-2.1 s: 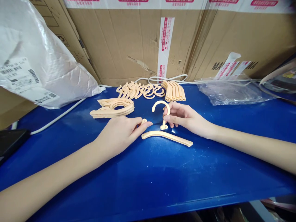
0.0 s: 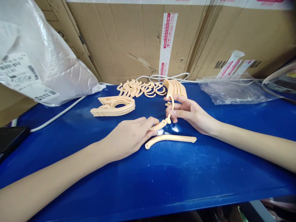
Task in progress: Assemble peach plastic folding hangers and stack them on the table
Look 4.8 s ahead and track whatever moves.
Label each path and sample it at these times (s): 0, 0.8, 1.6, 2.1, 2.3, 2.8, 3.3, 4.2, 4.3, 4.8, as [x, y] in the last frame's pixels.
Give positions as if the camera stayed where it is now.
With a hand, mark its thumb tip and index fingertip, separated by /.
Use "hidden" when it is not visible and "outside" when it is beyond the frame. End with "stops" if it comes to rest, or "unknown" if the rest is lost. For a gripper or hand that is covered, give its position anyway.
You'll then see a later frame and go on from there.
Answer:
peach plastic hanger hook: [173, 105] [171, 109] [172, 108] [172, 108] [172, 108] [174, 108] [174, 109] [178, 110] [180, 112] [152, 104]
curved peach hanger arm: [147, 131] [144, 131] [143, 130] [142, 130] [142, 131] [142, 130] [143, 131] [139, 130] [138, 129] [134, 135]
left hand: [156, 131]/[156, 129] [158, 135]/[159, 127] [154, 132]/[159, 127] [150, 133]/[160, 127] [150, 133]/[160, 126] [155, 133]/[160, 126] [150, 134]/[158, 127] [156, 131]/[155, 129] [158, 132]/[156, 131] [153, 121]/[151, 125]
right hand: [169, 113]/[165, 101] [169, 118]/[162, 103] [168, 118]/[162, 102] [167, 120]/[160, 102] [167, 117]/[159, 102] [169, 116]/[162, 105] [169, 117]/[162, 100] [168, 122]/[166, 103] [168, 127]/[166, 107] [163, 141]/[163, 127]

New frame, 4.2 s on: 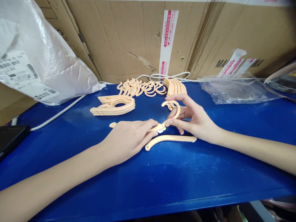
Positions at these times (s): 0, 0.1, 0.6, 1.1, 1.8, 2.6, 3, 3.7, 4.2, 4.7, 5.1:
peach plastic hanger hook: [178, 109] [180, 111] [152, 103] [154, 107] [153, 107] [157, 112] [156, 110] [157, 106] [157, 106] [157, 107] [160, 111]
curved peach hanger arm: [139, 129] [138, 129] [133, 134] [131, 140] [130, 140] [127, 140] [128, 141] [130, 141] stops
curved peach hanger arm: [170, 138] [170, 138] [170, 138] [163, 138] [170, 135] [167, 129] [167, 129] [169, 131] [169, 131] [168, 129] [171, 129]
left hand: [156, 130]/[155, 128] [158, 131]/[156, 131] [153, 120]/[151, 124] [152, 123]/[155, 129] [154, 122]/[156, 122] [153, 123]/[156, 125] [153, 123]/[157, 123] [153, 122]/[156, 124] [153, 122]/[160, 122] [153, 124]/[161, 123] [155, 127]/[161, 128]
right hand: [168, 122]/[166, 102] [168, 126]/[166, 106] [163, 140]/[163, 127] [164, 142]/[166, 138] [165, 149]/[167, 134] [164, 134]/[163, 128] [164, 133]/[165, 127] [164, 135]/[169, 131] [164, 134]/[171, 132] [164, 133]/[171, 131] [164, 135]/[168, 130]

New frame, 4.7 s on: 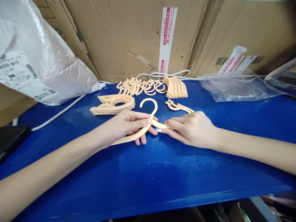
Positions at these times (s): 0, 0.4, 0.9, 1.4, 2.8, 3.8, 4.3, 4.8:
peach plastic hanger hook: [156, 105] [160, 109] [161, 110] [161, 111] [162, 115] [166, 118] stops
curved peach hanger arm: [129, 138] [130, 137] [130, 138] [131, 138] [165, 137] [174, 131] stops
curved peach hanger arm: [168, 127] [171, 127] [170, 122] [167, 114] [166, 109] [171, 114] stops
left hand: [153, 122]/[160, 122] [155, 125]/[161, 126] [155, 127]/[160, 129] [155, 128]/[157, 135] [160, 141]/[159, 134] [155, 133]/[158, 134] [157, 136]/[163, 136] [158, 137]/[165, 135]
right hand: [164, 131]/[171, 129] [164, 133]/[168, 129] [164, 131]/[169, 124] [164, 128]/[164, 119] [175, 115]/[164, 110] [177, 106]/[178, 105] [179, 105]/[178, 108] [173, 107]/[175, 108]

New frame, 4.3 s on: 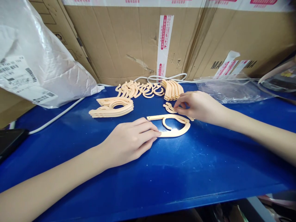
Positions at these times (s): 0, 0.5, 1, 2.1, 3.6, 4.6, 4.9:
peach plastic hanger hook: [164, 120] [164, 120] hidden hidden [168, 109] stops
curved peach hanger arm: [171, 134] [171, 134] [171, 134] [159, 135] [169, 131] stops
curved peach hanger arm: [169, 116] [169, 116] hidden hidden [172, 104] stops
small peach hanger extension piece: [179, 110] [176, 111] [164, 120] [144, 132] [149, 131] [146, 133] [146, 132]
left hand: [155, 138]/[160, 138] [155, 139]/[162, 137] [156, 140]/[172, 126] [150, 129]/[163, 115] [151, 129]/[145, 138] stops
right hand: [176, 108]/[175, 111] [170, 110]/[173, 110] [170, 124]/[168, 122] [160, 139]/[165, 136] [162, 135]/[158, 128] [163, 135]/[157, 127] [163, 134]/[156, 126]

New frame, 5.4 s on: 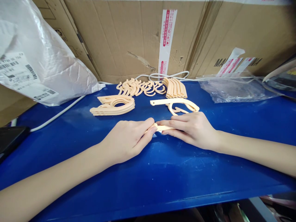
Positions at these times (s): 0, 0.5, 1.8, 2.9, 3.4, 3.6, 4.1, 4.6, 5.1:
peach plastic hanger hook: [171, 106] [170, 106] [171, 106] [175, 97] [172, 108] [171, 109] [170, 111] [168, 112] [168, 114]
curved peach hanger arm: [175, 101] [175, 101] [175, 101] [181, 93] [175, 103] [175, 104] [174, 106] [172, 108] [171, 109]
left hand: [154, 129]/[147, 137] [155, 129]/[147, 137] [155, 130]/[148, 134] [159, 134]/[147, 134] [157, 133]/[146, 134] [156, 133]/[146, 134] [156, 133]/[144, 136] [156, 134]/[143, 137] [155, 136]/[142, 138]
right hand: [165, 133]/[158, 125] [165, 133]/[158, 125] [165, 133]/[159, 125] [165, 133]/[163, 129] [165, 133]/[165, 130] [165, 134]/[165, 131] [166, 136]/[165, 131] [165, 137]/[166, 134] [165, 137]/[168, 136]

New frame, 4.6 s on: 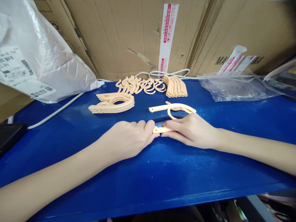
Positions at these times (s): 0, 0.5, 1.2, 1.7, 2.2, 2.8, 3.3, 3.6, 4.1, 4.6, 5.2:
peach plastic hanger hook: [169, 110] [168, 112] [167, 112] [167, 111] [169, 109] [168, 109] [167, 109] [158, 100] [153, 109] [165, 130] [168, 129]
curved peach hanger arm: [170, 129] [169, 130] [168, 130] [168, 129] [168, 130] [167, 130] [169, 129] [166, 123] [168, 126] [175, 150] [172, 150]
curved peach hanger arm: [173, 106] [172, 107] [171, 109] [171, 107] [173, 103] [172, 103] [172, 104] [163, 95] [155, 105] [165, 125] [168, 124]
small peach hanger extension piece: hidden hidden hidden hidden hidden [143, 142] [147, 136] [144, 135] [143, 143] [127, 146] [127, 138]
left hand: [156, 132]/[143, 135] [155, 135]/[142, 136] [155, 134]/[141, 136] [155, 133]/[143, 136] [157, 132]/[151, 138] [158, 131]/[150, 140] [156, 134]/[149, 138] [155, 131]/[144, 136] [156, 139]/[144, 142] [159, 159]/[147, 160] [157, 155]/[147, 153]
right hand: [165, 135]/[166, 132] [165, 135]/[168, 134] [164, 136]/[168, 134] [164, 133]/[168, 133] [164, 134]/[168, 131] [162, 135]/[166, 131] [163, 136]/[164, 131] [172, 122]/[171, 121] [173, 104]/[172, 102] [170, 115]/[167, 111] [172, 129]/[160, 126]

